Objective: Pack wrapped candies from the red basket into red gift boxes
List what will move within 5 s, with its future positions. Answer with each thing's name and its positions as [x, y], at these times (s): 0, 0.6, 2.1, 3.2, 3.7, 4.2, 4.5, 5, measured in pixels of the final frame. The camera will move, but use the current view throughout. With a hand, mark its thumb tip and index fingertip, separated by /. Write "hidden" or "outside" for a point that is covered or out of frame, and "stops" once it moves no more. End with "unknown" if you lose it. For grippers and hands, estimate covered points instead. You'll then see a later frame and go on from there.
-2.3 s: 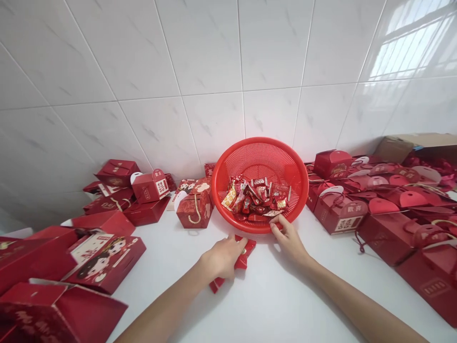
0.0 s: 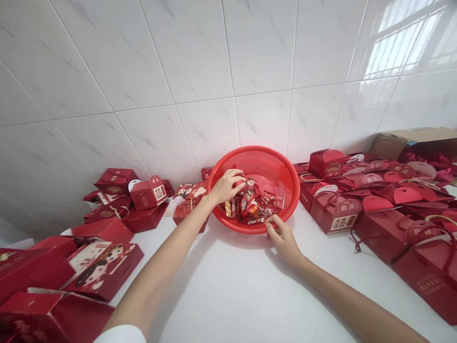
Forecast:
red double-happiness gift box with red cords: [149, 193] [149, 193] [154, 185] [274, 250] [274, 254] [279, 262] [277, 261] [266, 258]
left hand: [243, 184]/[247, 183] [185, 187]/[187, 191] [147, 176]/[151, 171] [262, 262]/[264, 265] [264, 244]/[263, 242] [277, 287]/[268, 236] [272, 290]/[262, 237] [264, 280]/[254, 235]
right hand: [265, 222]/[267, 228] [268, 225]/[266, 208] [264, 242]/[251, 232] [271, 226]/[269, 214] [285, 228]/[278, 220] [304, 241]/[285, 227] [303, 248]/[284, 232] [290, 239]/[276, 226]

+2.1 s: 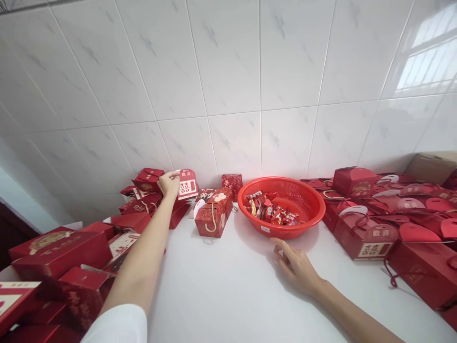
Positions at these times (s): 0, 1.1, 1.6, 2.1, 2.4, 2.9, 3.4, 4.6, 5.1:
red double-happiness gift box with red cords: [183, 186] [301, 266] [301, 270] [306, 279] [303, 279] [291, 274] [284, 271] stops
left hand: [178, 177]/[181, 173] [285, 276]/[288, 280] [288, 258]/[286, 256] [302, 306]/[290, 250] [297, 308]/[284, 251] [287, 296]/[274, 247] [278, 211]/[275, 206] [275, 195]/[272, 186] [269, 192]/[267, 183]
right hand: [283, 256]/[270, 243] [295, 240]/[293, 227] [310, 245]/[302, 235] [332, 262]/[309, 244] [330, 269]/[308, 248] [314, 257]/[299, 241] [317, 228]/[309, 233] [285, 196]/[285, 192] [281, 196]/[283, 198]

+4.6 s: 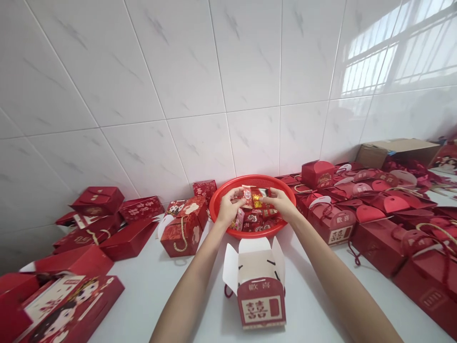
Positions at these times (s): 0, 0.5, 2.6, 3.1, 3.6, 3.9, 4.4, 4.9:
handful of wrapped candies: [249, 196] [245, 194] [272, 195] [271, 196] [270, 197] [269, 197] [260, 201] [266, 198]
left hand: [248, 199]/[245, 190] [242, 198]/[239, 187] [254, 228]/[256, 226] [256, 209]/[261, 205] [256, 189]/[257, 184] [247, 182]/[252, 184] [261, 191]/[258, 188] [260, 190]/[261, 195]
right hand: [258, 199]/[258, 195] [254, 200]/[256, 202] [269, 183]/[269, 188] unknown

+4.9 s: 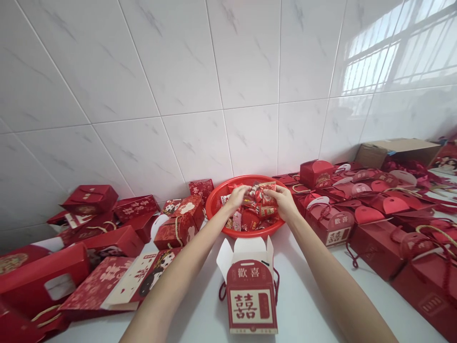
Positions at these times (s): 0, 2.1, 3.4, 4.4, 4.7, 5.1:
red double-happiness gift box with red cords: [250, 289] [255, 309] [250, 317] [240, 307] [240, 302] [239, 293]
handful of wrapped candies: [263, 198] [249, 311] hidden hidden hidden hidden
left hand: [257, 190]/[258, 195] [226, 309]/[234, 268] [253, 314]/[241, 290] [232, 304]/[219, 298] [230, 300]/[215, 294] [233, 286]/[221, 280]
right hand: [262, 191]/[262, 189] [242, 269]/[232, 255] [266, 290]/[257, 285] [267, 288]/[266, 299] [261, 299]/[261, 301] [256, 292]/[255, 287]

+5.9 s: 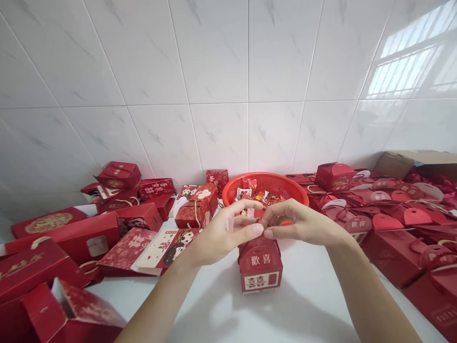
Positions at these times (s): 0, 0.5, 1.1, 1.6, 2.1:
red double-happiness gift box with red cords: [260, 264] [266, 261] [302, 257] [357, 245] [377, 260]
left hand: [265, 229]/[266, 212] [284, 267]/[283, 215] [274, 231]/[272, 209] [265, 225]/[268, 222] [262, 224]/[267, 225]
right hand: [263, 235]/[262, 236] [266, 226]/[271, 236] [298, 206]/[313, 224] [369, 186]/[379, 203] [373, 217]/[384, 232]

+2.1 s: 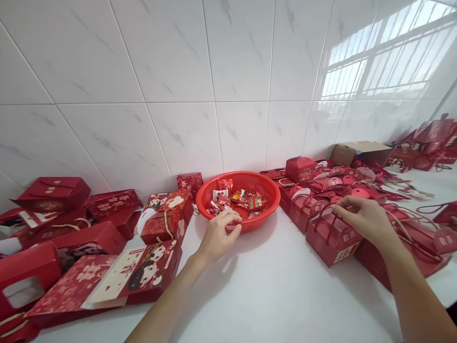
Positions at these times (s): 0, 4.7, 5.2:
small dark red gift box with tan rope handles: hidden outside [24, 314]
left hand: [238, 224]/[243, 224] outside unknown
right hand: [328, 201]/[337, 212] outside unknown

